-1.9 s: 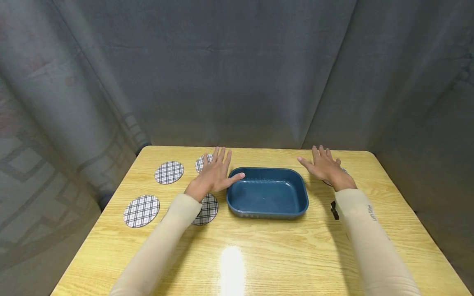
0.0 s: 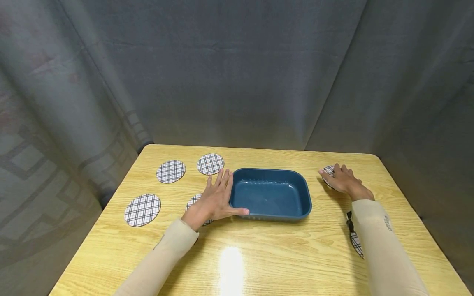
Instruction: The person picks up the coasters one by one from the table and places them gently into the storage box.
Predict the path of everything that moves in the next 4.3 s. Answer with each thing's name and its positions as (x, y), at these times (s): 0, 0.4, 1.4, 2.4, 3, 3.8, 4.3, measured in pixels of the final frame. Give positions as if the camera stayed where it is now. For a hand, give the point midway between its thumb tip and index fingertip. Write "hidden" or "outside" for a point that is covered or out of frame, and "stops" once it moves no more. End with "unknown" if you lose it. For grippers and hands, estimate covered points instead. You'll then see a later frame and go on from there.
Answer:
right hand: (335, 168) (336, 169) (342, 173) (343, 176) (343, 176) (342, 177) (344, 180)

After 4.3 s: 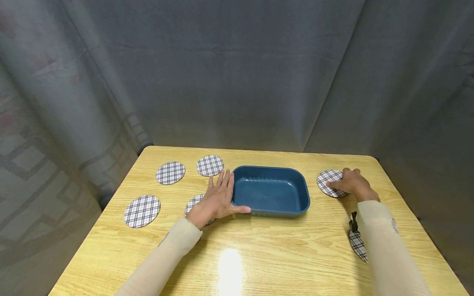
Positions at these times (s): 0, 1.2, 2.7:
round plaid coaster: (333, 183) (333, 184) (306, 163)
right hand: (342, 180) (349, 175) (325, 158)

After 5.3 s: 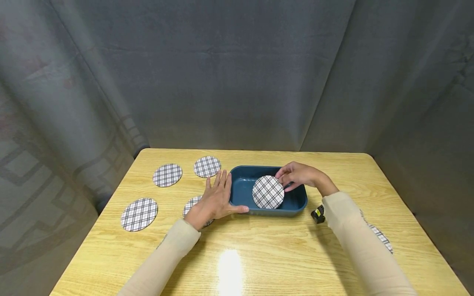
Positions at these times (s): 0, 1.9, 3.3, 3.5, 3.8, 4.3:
round plaid coaster: (373, 242) hidden hidden (346, 210) stops

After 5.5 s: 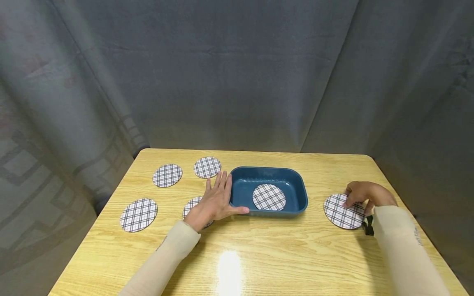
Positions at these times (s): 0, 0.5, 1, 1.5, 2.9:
round plaid coaster: (344, 211) (334, 204) (334, 192) (322, 176) (275, 187)
right hand: (351, 204) (345, 195) (348, 183) (339, 169) (291, 177)

